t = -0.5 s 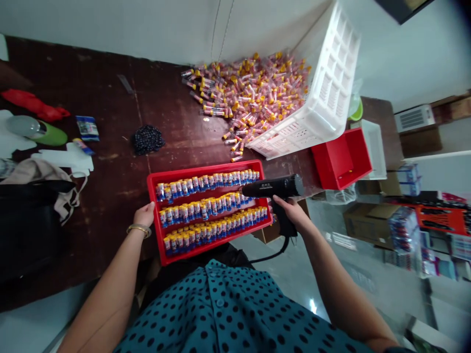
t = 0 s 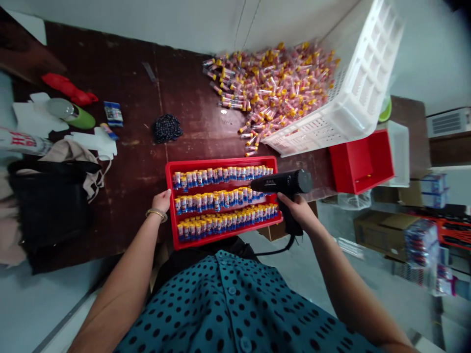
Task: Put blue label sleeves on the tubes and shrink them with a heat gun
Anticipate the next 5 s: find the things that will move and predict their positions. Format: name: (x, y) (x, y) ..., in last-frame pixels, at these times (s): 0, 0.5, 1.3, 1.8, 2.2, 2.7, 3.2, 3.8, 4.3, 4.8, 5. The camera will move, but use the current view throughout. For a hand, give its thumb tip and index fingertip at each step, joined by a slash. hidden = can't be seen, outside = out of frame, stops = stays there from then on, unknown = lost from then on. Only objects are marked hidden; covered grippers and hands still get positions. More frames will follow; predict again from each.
black heat gun: (285, 185) (260, 182) (224, 184) (227, 182) (256, 184) (261, 185) (289, 193) (272, 189) (277, 183) (309, 185) (314, 183)
left hand: (171, 191)/(173, 195) (172, 191)/(173, 194) (172, 191)/(172, 193) (173, 191)/(171, 194) (169, 194)/(170, 195) (150, 228)/(151, 228) (151, 273)/(149, 274) (143, 261)/(144, 263) (142, 263)/(142, 264) (149, 259)/(147, 263) (147, 259)/(146, 260)
right hand: (278, 194)/(278, 199) (258, 193)/(258, 197) (220, 199)/(225, 204) (222, 197)/(226, 200) (251, 196)/(252, 200) (254, 199)/(254, 197) (281, 201)/(280, 205) (264, 198)/(263, 202) (273, 191)/(270, 194) (299, 189)/(299, 196) (306, 187)/(305, 194)

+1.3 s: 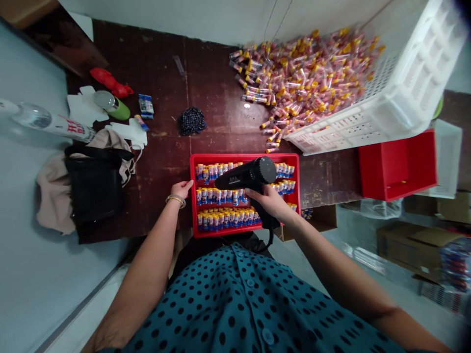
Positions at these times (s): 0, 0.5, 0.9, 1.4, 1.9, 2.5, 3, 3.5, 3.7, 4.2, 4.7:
black heat gun: (250, 176) (252, 174) (282, 179) (287, 180) (316, 191) (298, 186) (303, 179) (339, 184) (344, 183) (334, 197) (341, 210)
left hand: (194, 181)/(193, 183) (194, 181)/(192, 183) (191, 183)/(191, 185) (173, 214)/(174, 214) (172, 254)/(170, 255) (165, 243)/(165, 244) (164, 244)/(164, 246) (170, 242)/(168, 245) stops
right hand: (246, 191)/(249, 196) (247, 189)/(249, 192) (277, 191)/(276, 195) (279, 193)/(278, 193) (307, 198)/(304, 202) (290, 194)/(286, 198) (299, 188)/(294, 191) (326, 187)/(324, 196) (334, 186)/(332, 194) (325, 202)/(324, 210) (329, 214)/(328, 221)

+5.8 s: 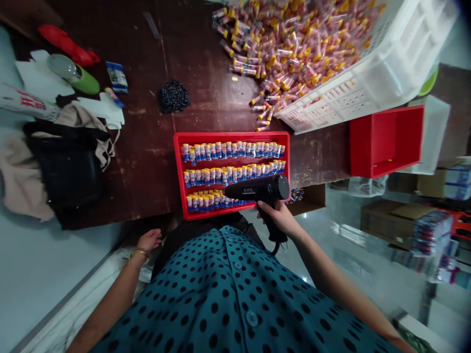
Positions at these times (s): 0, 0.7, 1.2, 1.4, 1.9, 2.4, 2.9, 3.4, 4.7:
black heat gun: (261, 192) (238, 189) (264, 189) (298, 190) (300, 195) (318, 201) (283, 168) (316, 170) (272, 212)
red tray of sleeved tubes: (233, 176) (233, 176) (233, 176) (233, 176) (233, 176) (232, 174) (233, 172) (239, 168) (250, 167)
left hand: (161, 229)/(161, 231) (160, 232)/(161, 234) (160, 229)/(161, 230) (159, 230)/(161, 232) (160, 224)/(161, 225) (183, 206)/(186, 207) (183, 206)/(185, 209) (191, 202)/(192, 204) (165, 224)/(164, 229)
right hand: (257, 202)/(259, 209) (234, 203)/(239, 206) (258, 202)/(261, 208) (287, 196)/(288, 206) (293, 201)/(292, 208) (309, 203)/(304, 211) (281, 176)/(276, 178) (310, 173)/(306, 178) (270, 223)/(267, 227)

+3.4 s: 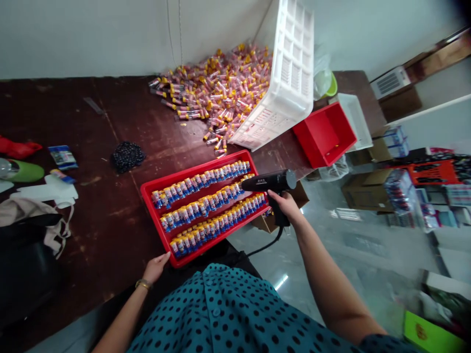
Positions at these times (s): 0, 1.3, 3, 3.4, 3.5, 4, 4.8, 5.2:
black heat gun: (272, 184) (246, 239) (305, 210) (287, 198) (277, 204) (259, 207) (215, 231) (199, 201)
red tray of sleeved tubes: (205, 206) (217, 199) stops
left hand: (172, 254)/(174, 256) (149, 290)/(149, 297) (153, 272)/(159, 269) (161, 261)/(161, 264) (159, 264)/(161, 266) (151, 283)/(154, 287) (146, 283)/(147, 288) (149, 279)/(150, 284)
right hand: (268, 189)/(268, 194) (246, 253)/(247, 255) (299, 215)/(296, 220) (285, 205)/(281, 211) (277, 210)/(274, 215) (251, 221)/(254, 228) (214, 247)/(215, 243) (198, 216)/(202, 216)

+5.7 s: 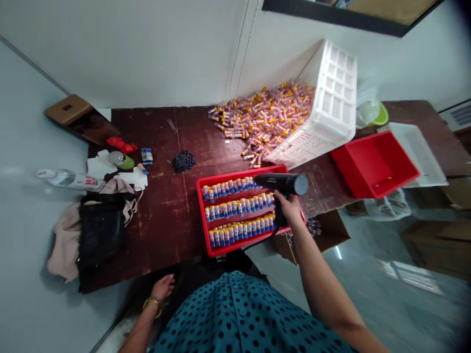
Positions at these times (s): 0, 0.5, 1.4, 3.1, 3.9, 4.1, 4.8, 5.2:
black heat gun: (283, 184) (269, 197) (283, 189) (327, 207) (297, 228) (283, 226) (269, 239) (275, 250)
left hand: (173, 274)/(174, 277) (182, 255)/(182, 258) (184, 250)/(185, 252) unknown
right hand: (275, 192)/(276, 197) (263, 206)/(263, 208) (283, 195)/(280, 198) (323, 211)/(320, 217) (295, 235)/(293, 240) (279, 236)/(278, 242) (267, 253)/(268, 257) (271, 266)/(274, 268)

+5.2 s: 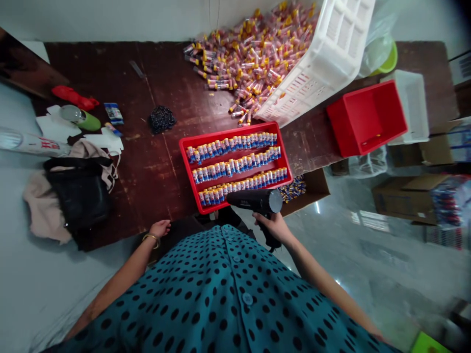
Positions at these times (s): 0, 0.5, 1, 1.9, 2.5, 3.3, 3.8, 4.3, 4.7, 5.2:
black heat gun: (258, 202) (307, 195) (323, 190) (229, 150) (254, 145) (310, 131) (318, 128) (310, 137) (287, 142) (260, 167)
left hand: (171, 219)/(171, 222) (166, 220)/(168, 224) (173, 214)/(173, 215) (168, 232)/(171, 234) (164, 223)/(166, 225) (180, 216)/(179, 219) unknown
right hand: (254, 215)/(256, 217) (297, 199)/(294, 203) (315, 193)/(312, 197) (226, 163)/(229, 167) (248, 156)/(250, 161) (302, 135)/(296, 141) (316, 133)/(312, 141) (310, 143)/(303, 146) (289, 150)/(285, 151) (263, 177)/(263, 180)

